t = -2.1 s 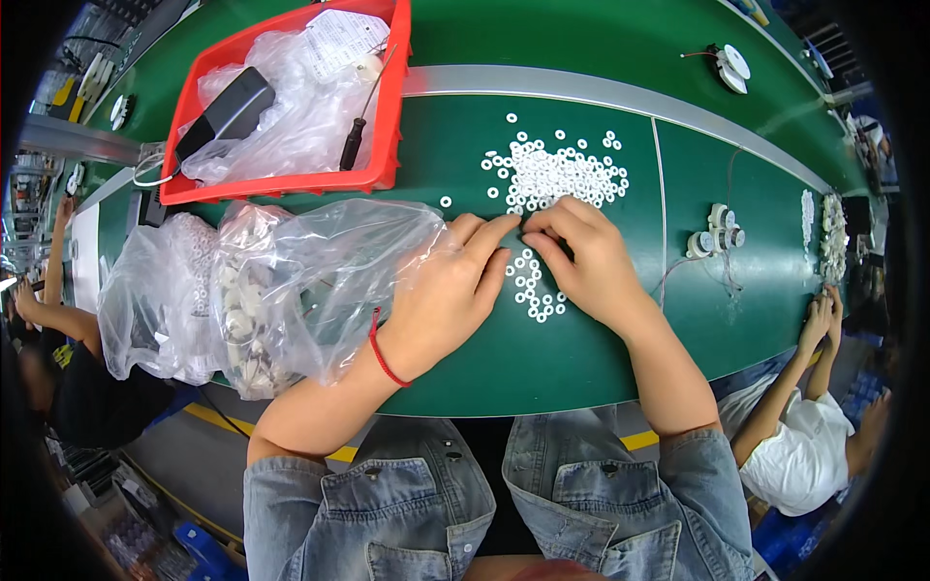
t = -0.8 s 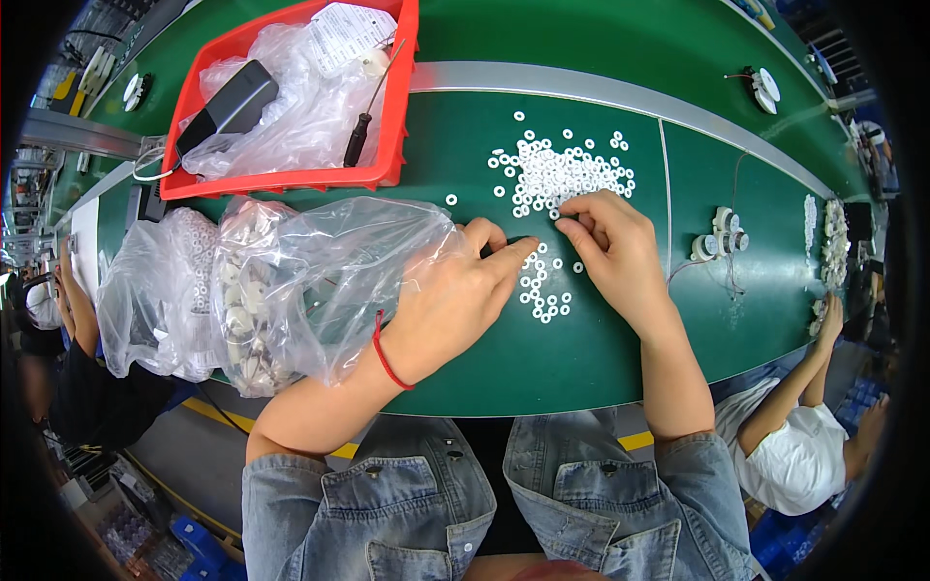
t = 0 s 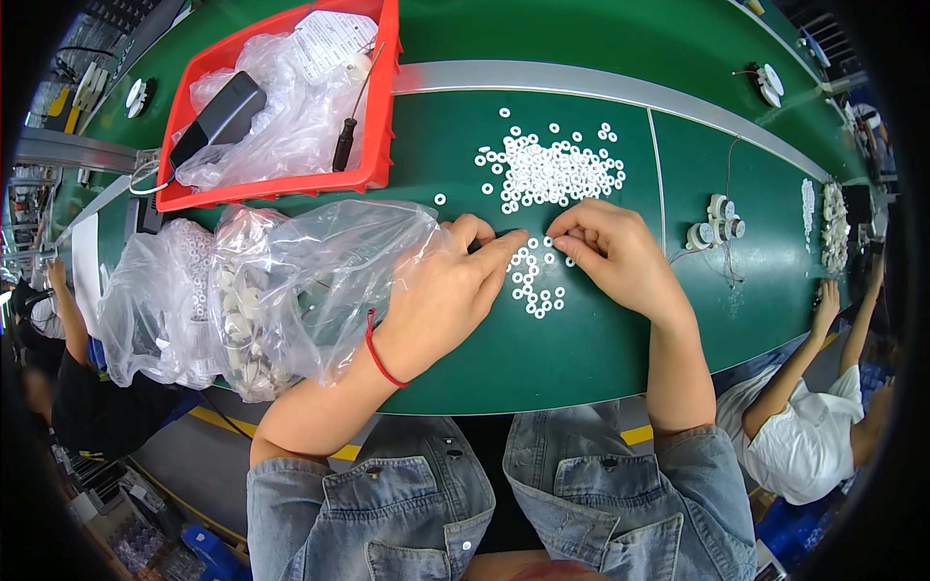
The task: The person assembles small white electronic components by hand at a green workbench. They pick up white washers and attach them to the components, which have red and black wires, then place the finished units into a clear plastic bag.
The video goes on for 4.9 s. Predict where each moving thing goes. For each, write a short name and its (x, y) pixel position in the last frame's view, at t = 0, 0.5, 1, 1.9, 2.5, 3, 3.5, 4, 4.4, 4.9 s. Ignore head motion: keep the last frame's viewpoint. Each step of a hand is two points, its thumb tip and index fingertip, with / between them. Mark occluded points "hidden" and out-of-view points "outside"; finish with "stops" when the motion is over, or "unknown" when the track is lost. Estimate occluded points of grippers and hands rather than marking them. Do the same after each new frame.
right hand: (563, 240)/(566, 229) (566, 216)/(572, 210) (603, 206)/(602, 203) (598, 218)/(605, 214) (589, 225)/(591, 218) (594, 230)/(582, 217) (601, 214)/(588, 194) (598, 219)/(585, 197) (603, 213)/(594, 194) (593, 226)/(578, 209)

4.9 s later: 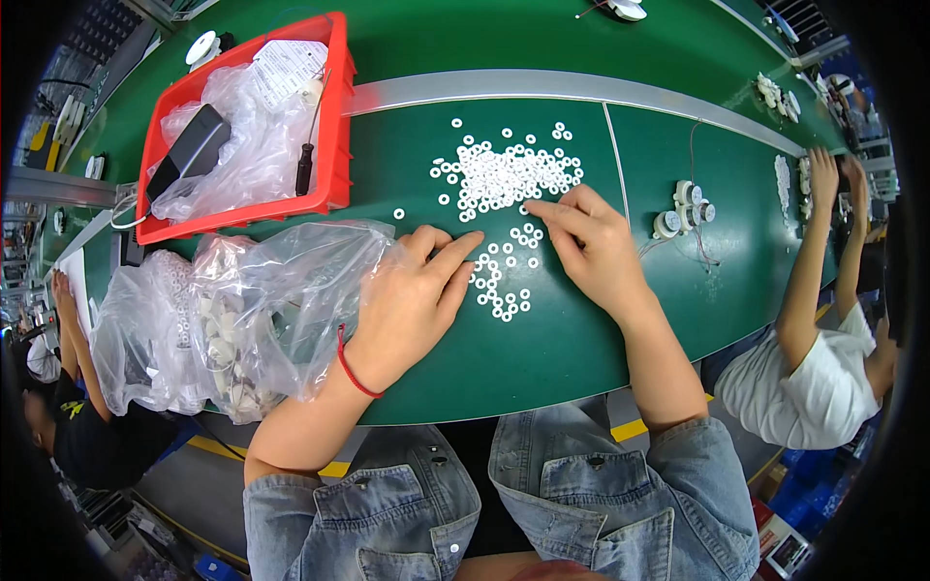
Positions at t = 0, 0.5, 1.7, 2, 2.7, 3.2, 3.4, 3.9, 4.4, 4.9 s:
right hand: (553, 223)/(535, 208) (562, 222)/(542, 204) (538, 243)/(524, 230) (530, 223)/(532, 210) (522, 236)/(528, 227) (516, 225)/(518, 214) (517, 231)/(518, 218) (521, 215)/(518, 200) (520, 207)/(524, 203) (540, 227)/(526, 221)

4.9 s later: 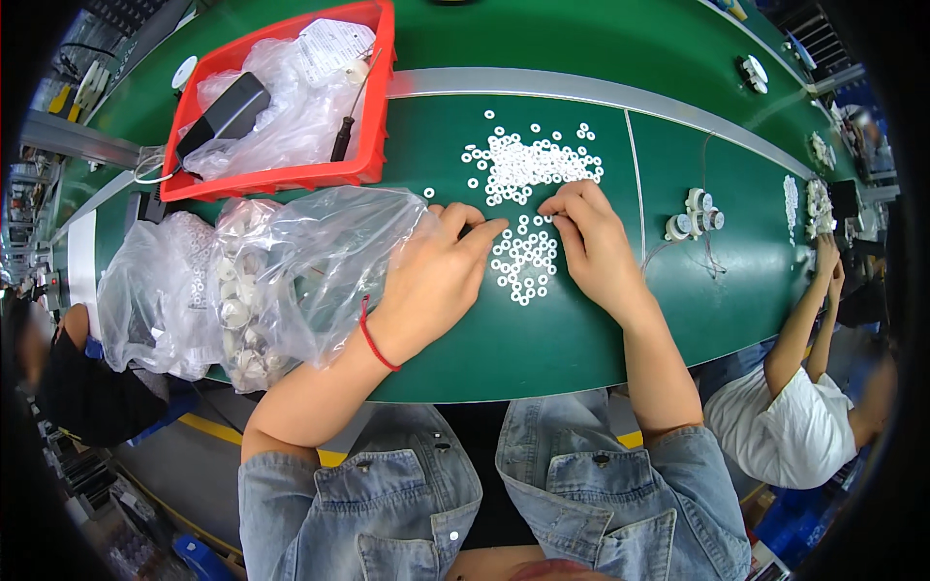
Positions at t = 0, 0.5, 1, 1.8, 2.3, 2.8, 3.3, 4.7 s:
clear plastic bag of motors: (311, 276) (311, 276) (311, 276) (281, 327) (284, 304) (286, 293) (295, 285) (333, 315)
white geared motor with wires: hidden hidden hidden hidden hidden hidden (415, 305) (530, 399)
left hand: (480, 247)/(501, 224) (471, 249)/(514, 227) (396, 324)/(407, 294) (196, 346)/(196, 336) (345, 438)/(340, 443) (293, 316)/(281, 287) (308, 314)/(296, 287) (542, 404)/(544, 384)
right hand: (560, 220)/(547, 213) (561, 238)/(547, 222) (524, 320)/(513, 304) (361, 371)/(352, 347) (262, 292)/(242, 264) (304, 351)/(289, 332) (376, 303)/(350, 282) (519, 418)/(497, 361)

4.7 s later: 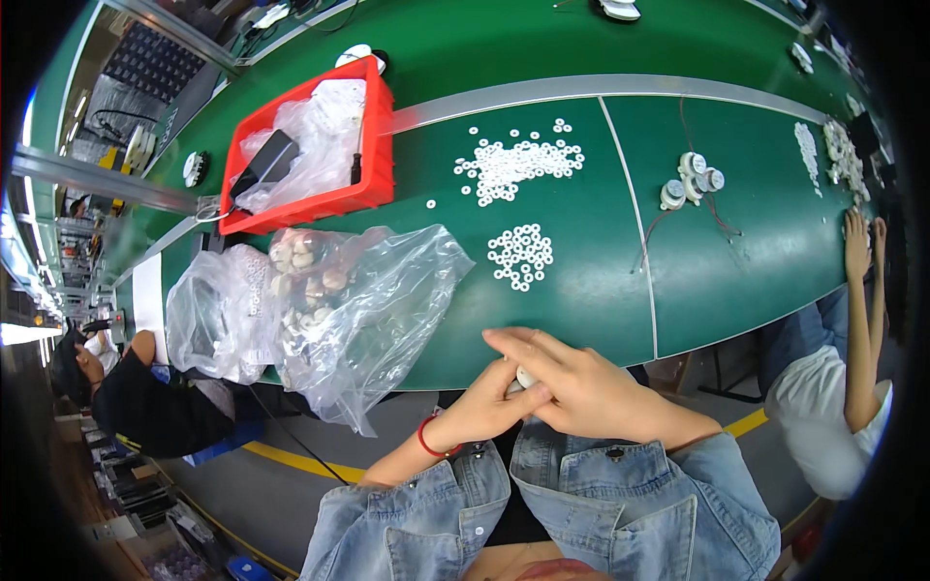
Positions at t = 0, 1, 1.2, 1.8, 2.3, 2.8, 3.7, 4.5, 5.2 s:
white geared motor with wires: (532, 378) (633, 297) (604, 309) (599, 237) (597, 230) (574, 231) (570, 238) (569, 219) hidden
white geared motor with wires: (517, 382) (538, 370) (537, 352) (597, 362) (604, 371) (602, 369) (604, 371) (607, 368) hidden
left hand: (546, 384)/(554, 368) (560, 382)/(581, 361) (560, 354)/(574, 327) (608, 366)/(611, 346) (611, 373)/(613, 353) stops
right hand: (527, 399)/(493, 338) (614, 324)/(614, 284) (566, 350)/(591, 295) (587, 247)/(602, 223) (593, 230)/(595, 216) (586, 210)/(577, 221) (570, 247)/(572, 221) (564, 221)/(574, 210) (581, 221)/(582, 200)

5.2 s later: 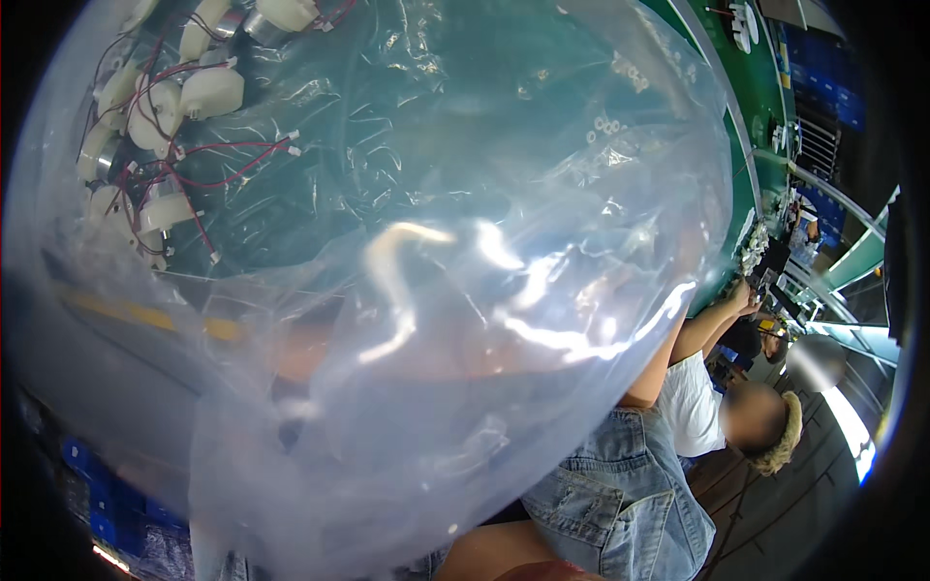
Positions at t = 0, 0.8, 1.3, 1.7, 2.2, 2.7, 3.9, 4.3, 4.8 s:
right hand: (653, 163)/(663, 145) (659, 161)/(664, 145) (652, 175)/(661, 101) (642, 155)/(650, 128) (652, 197)/(659, 179) (647, 198)/(658, 181) (655, 200)/(672, 191) (657, 197)/(672, 181) (651, 194)/(669, 184)

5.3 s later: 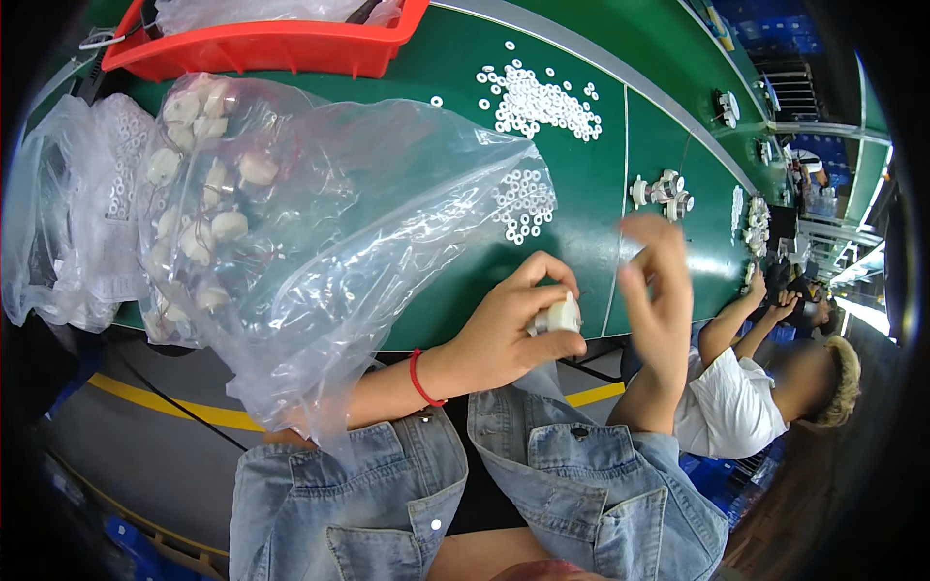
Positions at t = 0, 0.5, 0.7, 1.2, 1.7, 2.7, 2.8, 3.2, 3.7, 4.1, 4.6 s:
white geared motor with wires: (559, 315) (570, 306) (616, 289) (591, 234) (581, 211) hidden hidden hidden hidden (606, 191) (611, 192)
left hand: (586, 347)/(569, 326) (556, 302)/(581, 313) (578, 324)/(577, 326) (579, 328)/(584, 312) (573, 313)/(582, 282) (588, 311)/(568, 313) (588, 310)/(568, 313) (593, 308)/(573, 316) (595, 302)/(577, 306) (596, 302)/(579, 304) (601, 297)/(584, 299)
right hand: (614, 270)/(624, 234) (545, 338)/(568, 274) (614, 316)/(604, 252) (613, 226)/(594, 217) (587, 205)/(585, 203) (579, 185)/(586, 193) (580, 185)/(588, 194) (586, 191)/(596, 199) (602, 191)/(602, 181) (608, 191)/(610, 190) (612, 191)/(615, 187)

